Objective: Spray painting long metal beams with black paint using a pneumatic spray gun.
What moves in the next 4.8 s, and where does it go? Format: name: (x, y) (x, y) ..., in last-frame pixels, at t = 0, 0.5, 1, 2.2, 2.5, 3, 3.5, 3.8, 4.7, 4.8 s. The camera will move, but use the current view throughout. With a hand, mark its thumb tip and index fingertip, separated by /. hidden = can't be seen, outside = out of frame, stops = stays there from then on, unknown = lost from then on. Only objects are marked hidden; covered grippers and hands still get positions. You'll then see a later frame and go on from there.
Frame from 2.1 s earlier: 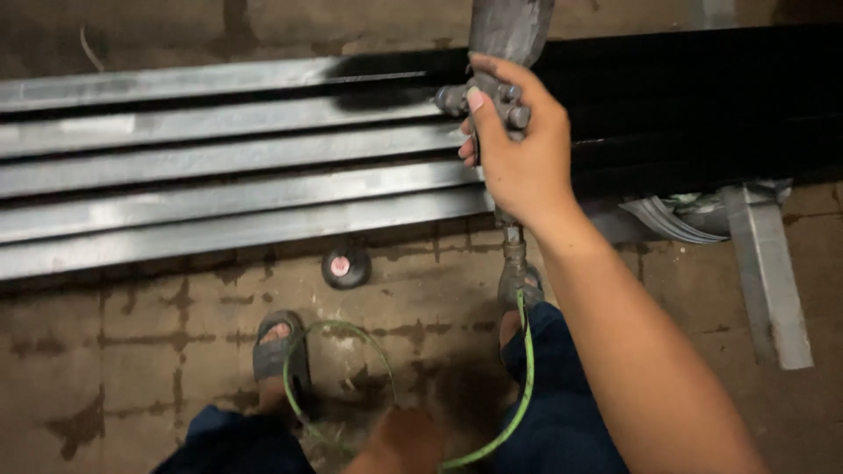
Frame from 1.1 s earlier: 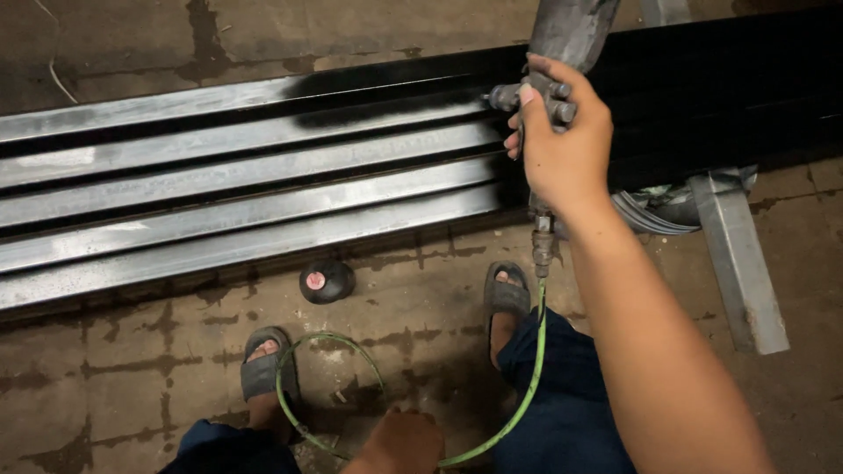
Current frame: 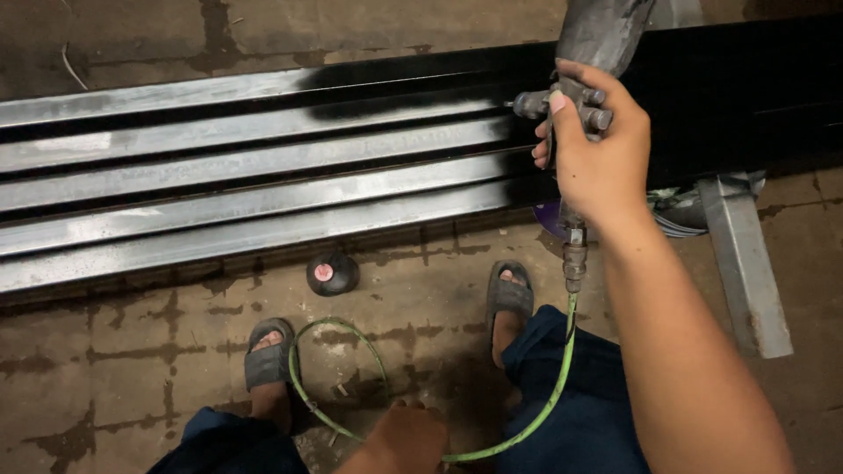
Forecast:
gray pneumatic spray gun with paint cup: (577, 97) (531, 106) (468, 113) (387, 129) (408, 130) (450, 126) (496, 125) (525, 122) (622, 112) (626, 112)
green air hose: (449, 458) (446, 464) (442, 471) outside outside outside (448, 473) (448, 473) (458, 459) (459, 458)
left hand: (439, 461)/(426, 456) (436, 472)/(425, 461) (432, 456)/(428, 449) (430, 464)/(421, 464) (431, 461)/(427, 456) (432, 456)/(426, 453) (438, 464)/(431, 458) (437, 463)/(431, 459) (461, 471)/(435, 455) (462, 472)/(436, 455)
right hand: (560, 95)/(556, 67) (512, 104)/(505, 73) (450, 118)/(440, 87) (368, 136)/(357, 105) (389, 138)/(379, 106) (431, 132)/(423, 101) (478, 128)/(472, 98) (509, 125)/(503, 96) (615, 111)/(611, 82) (615, 110)/(613, 83)

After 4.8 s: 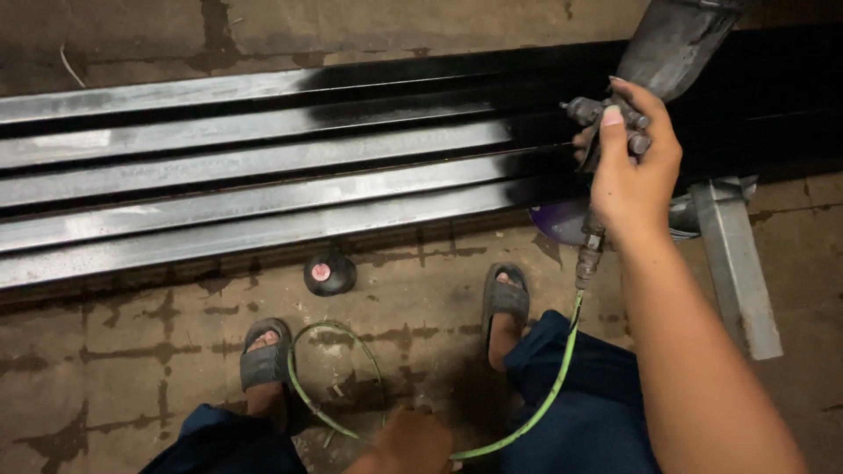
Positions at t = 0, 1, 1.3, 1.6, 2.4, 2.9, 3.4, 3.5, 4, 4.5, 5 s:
gray pneumatic spray gun with paint cup: (624, 113) (511, 123) (450, 130) (393, 143) (401, 145) (483, 135) (559, 128) (572, 129) (531, 120) (477, 121) (426, 125)
green air hose: (456, 456) (442, 468) (439, 472) outside outside (443, 473) (450, 464) (450, 463) (449, 465) (447, 470) (442, 473)
left hand: (459, 470)/(433, 452) outside/(427, 451) (427, 470)/(423, 460) (427, 455)/(434, 423) (426, 466)/(421, 459) outside/(425, 462) outside/(430, 450) outside/(434, 452) outside/(427, 460) outside/(423, 465) outside/(424, 459)
right hand: (614, 112)/(612, 85) (488, 134)/(477, 107) (432, 145)/(419, 119) (371, 158)/(357, 133) (381, 157)/(364, 134) (463, 142)/(452, 120) (541, 131)/(535, 106) (555, 128)/(547, 104) (514, 118)/(506, 88) (460, 121)/(449, 93) (405, 130)/(393, 97)

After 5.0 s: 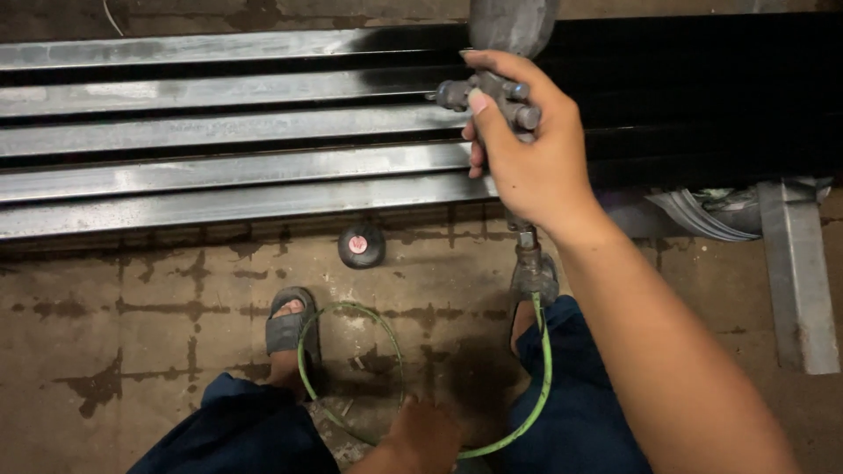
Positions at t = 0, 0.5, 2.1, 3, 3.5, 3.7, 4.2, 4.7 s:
gray pneumatic spray gun with paint cup: (498, 92) (461, 96) (676, 100) (507, 102) (442, 129) (470, 128) (564, 141) (509, 160)
green air hose: (462, 454) (461, 459) hidden hidden hidden hidden (493, 409) (476, 423)
right hand: (475, 97)/(465, 59) (441, 101)/(428, 67) (645, 114)/(671, 65) (479, 126)/(477, 82) (437, 140)/(416, 102) (460, 151)/(448, 104) (521, 183)/(526, 128) (458, 241)/(473, 212)

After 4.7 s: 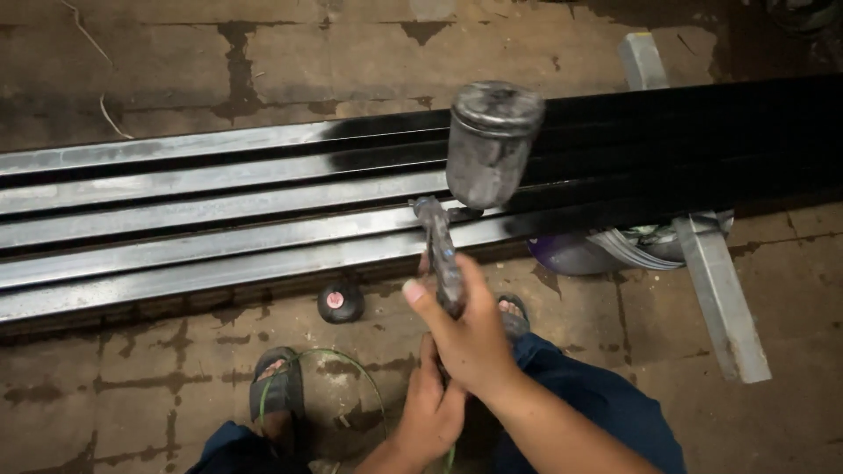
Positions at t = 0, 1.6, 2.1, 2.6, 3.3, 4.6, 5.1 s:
gray pneumatic spray gun with paint cup: (454, 217) (533, 202) (461, 208) (421, 217) (425, 219) (519, 208) (556, 206)
green air hose: (450, 454) hidden hidden outside outside hidden hidden
right hand: (414, 286)/(426, 261) (506, 236)/(499, 255) (448, 248)/(448, 275) (407, 257)/(423, 286) (411, 255)/(423, 290) (500, 237)/(491, 273) (532, 235)/(522, 266)

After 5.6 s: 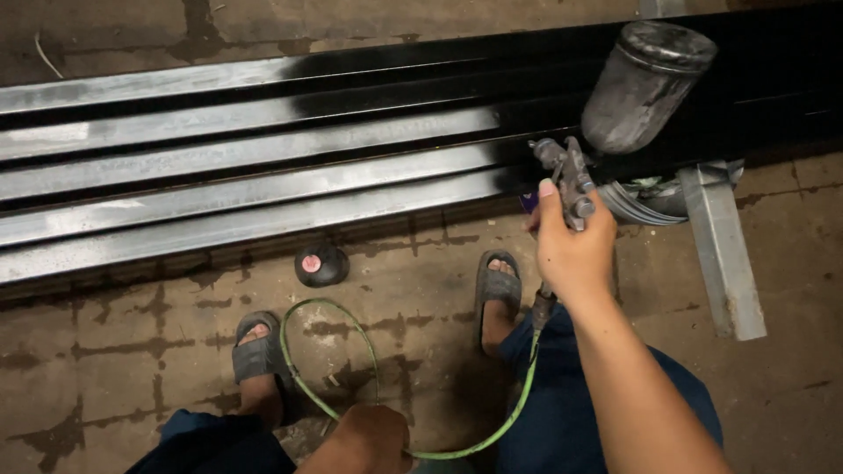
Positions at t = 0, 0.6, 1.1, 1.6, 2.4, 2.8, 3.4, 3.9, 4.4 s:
gray pneumatic spray gun with paint cup: (582, 158) (538, 163) (511, 167) (477, 168) (431, 176) (409, 176) (373, 182) (346, 186) (374, 178)
green air hose: (415, 454) (411, 460) (409, 462) (406, 466) (401, 473) outside stops
left hand: outside (413, 468)/(383, 465) (414, 473)/(383, 464) outside/(377, 469) outside outside stops
right hand: (551, 180)/(535, 217) (510, 193)/(508, 231) (483, 201)/(483, 237) (455, 207)/(461, 248) (411, 216)/(421, 257) (393, 218)/(405, 258) (360, 225)/(377, 263) (338, 232)/(342, 259) (359, 219)/(374, 255)

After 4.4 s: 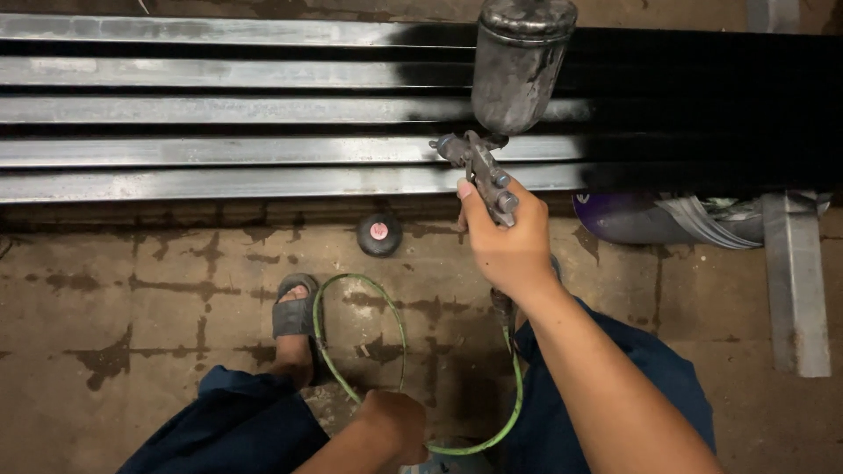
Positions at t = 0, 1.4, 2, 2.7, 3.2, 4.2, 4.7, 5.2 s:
gray pneumatic spray gun with paint cup: (487, 145) (561, 146) (605, 147) (640, 154) (671, 156) (669, 145) (646, 144) (617, 142)
green air hose: (432, 449) (444, 442) (445, 438) stops
left hand: (430, 456)/(398, 450) (444, 452)/(410, 442) (448, 449)/(412, 443) (449, 449)/(411, 441) (455, 445)/(419, 443) (457, 442)/(420, 438) (457, 444)/(426, 438) (455, 445)/(418, 437)
right hand: (464, 184)/(470, 222) (534, 184)/(534, 226) (573, 184)/(568, 226) (605, 182)/(594, 223) (630, 180)/(613, 222) (630, 171)/(617, 203) (607, 173)/(593, 210) (584, 175)/(576, 212)

